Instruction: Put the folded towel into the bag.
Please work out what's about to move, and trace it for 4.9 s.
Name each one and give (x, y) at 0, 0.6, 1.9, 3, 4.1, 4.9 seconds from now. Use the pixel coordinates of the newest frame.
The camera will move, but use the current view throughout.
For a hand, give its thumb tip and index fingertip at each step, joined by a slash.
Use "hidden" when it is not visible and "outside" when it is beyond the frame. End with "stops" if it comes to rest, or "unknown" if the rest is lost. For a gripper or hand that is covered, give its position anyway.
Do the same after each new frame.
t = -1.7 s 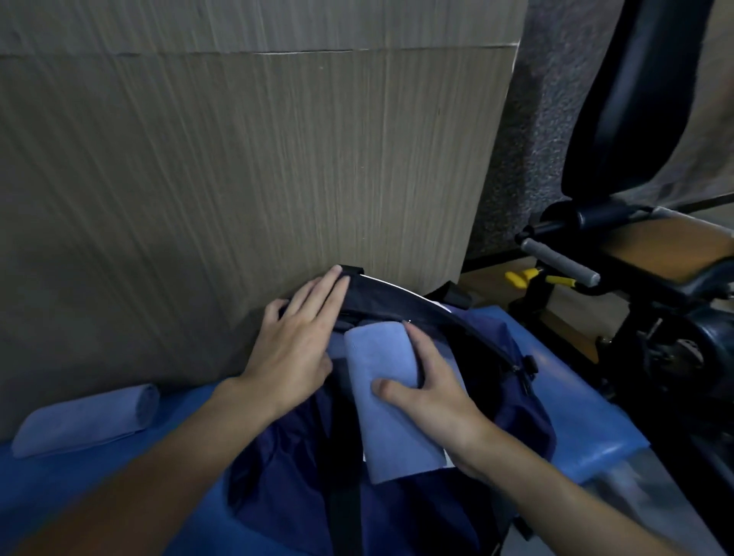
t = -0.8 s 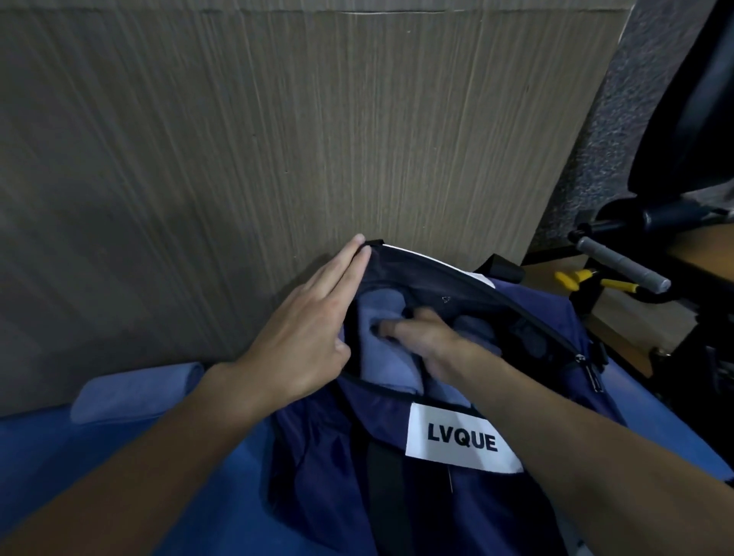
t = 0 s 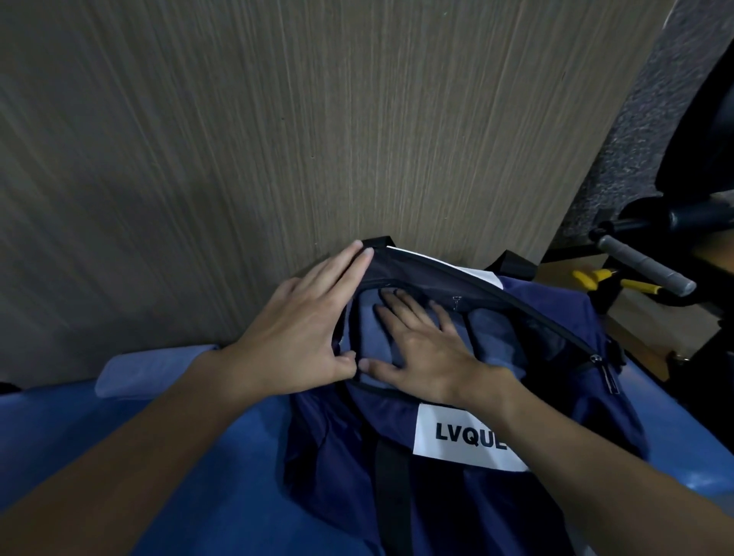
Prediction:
rolled blue towel: (378, 335) (383, 334) hidden hidden (426, 324) (426, 324)
rolled blue towel: (151, 371) (151, 371) (147, 402) (459, 372) (484, 338) (489, 344)
navy LVQUE duffel bag: (456, 415) (453, 414) (336, 348) (456, 445) (447, 415) (447, 423)
left hand: (361, 358)/(370, 246) (370, 363)/(362, 258) (130, 461)/(134, 432) (459, 339)/(446, 334) (479, 302)/(471, 321) (512, 360)/(500, 340)
right hand: (361, 359)/(378, 299) (363, 357)/(383, 300) (136, 411)/(170, 382) (596, 333)/(540, 345) (602, 271)/(556, 241) (594, 314)/(559, 285)

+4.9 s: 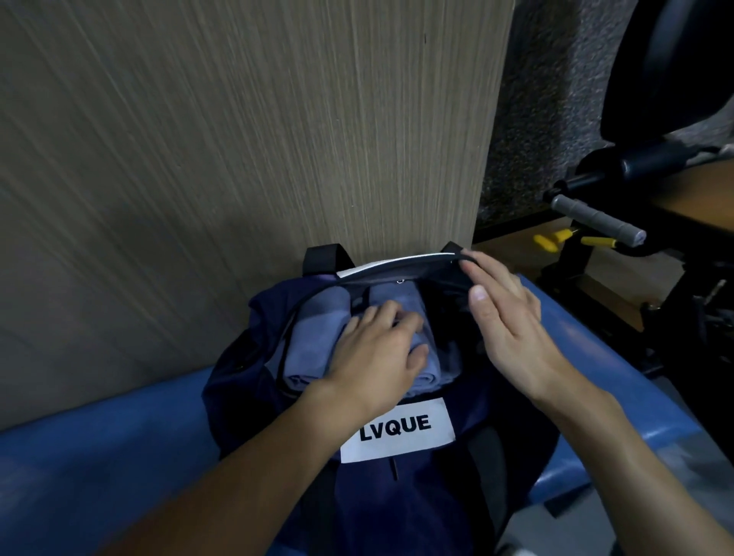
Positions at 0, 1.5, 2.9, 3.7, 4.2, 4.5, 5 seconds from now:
rolled blue towel: (407, 329) (391, 300) (391, 300) (391, 300) hidden hidden hidden
navy LVQUE duffel bag: (384, 413) (388, 395) (353, 394) (347, 388) (354, 393) (364, 394) (371, 399)
left hand: (426, 343)/(419, 323) (228, 316)/(229, 329) (461, 290)/(462, 286) (500, 305)/(502, 297) (441, 278)/(452, 283) (452, 271)/(459, 270) (358, 292)/(357, 284)
right hand: (479, 287)/(458, 259) (507, 305)/(504, 310) (535, 312)/(532, 299) (568, 288)/(570, 288) (553, 300)/(566, 304) (477, 287)/(478, 278) (401, 300)/(405, 274)

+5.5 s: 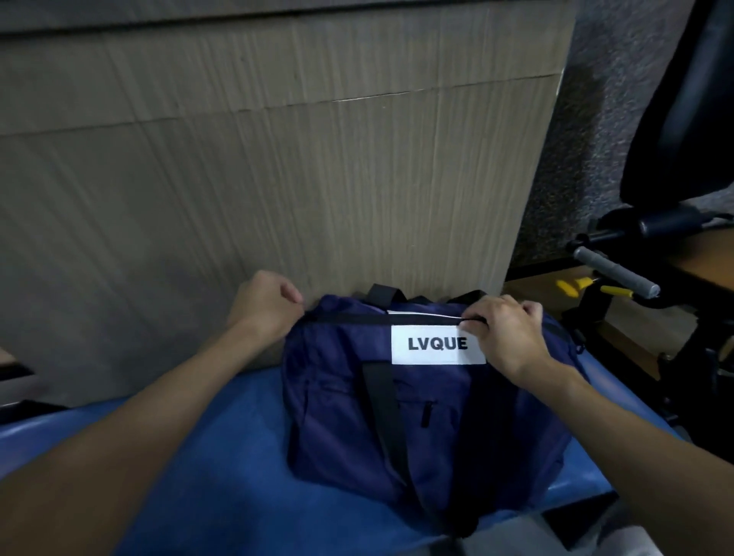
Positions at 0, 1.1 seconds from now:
navy LVQUE duffel bag: (424, 407) (402, 370)
left hand: (294, 306)/(301, 305) (291, 276)/(291, 284)
right hand: (464, 314)/(462, 322) (509, 264)/(503, 268)

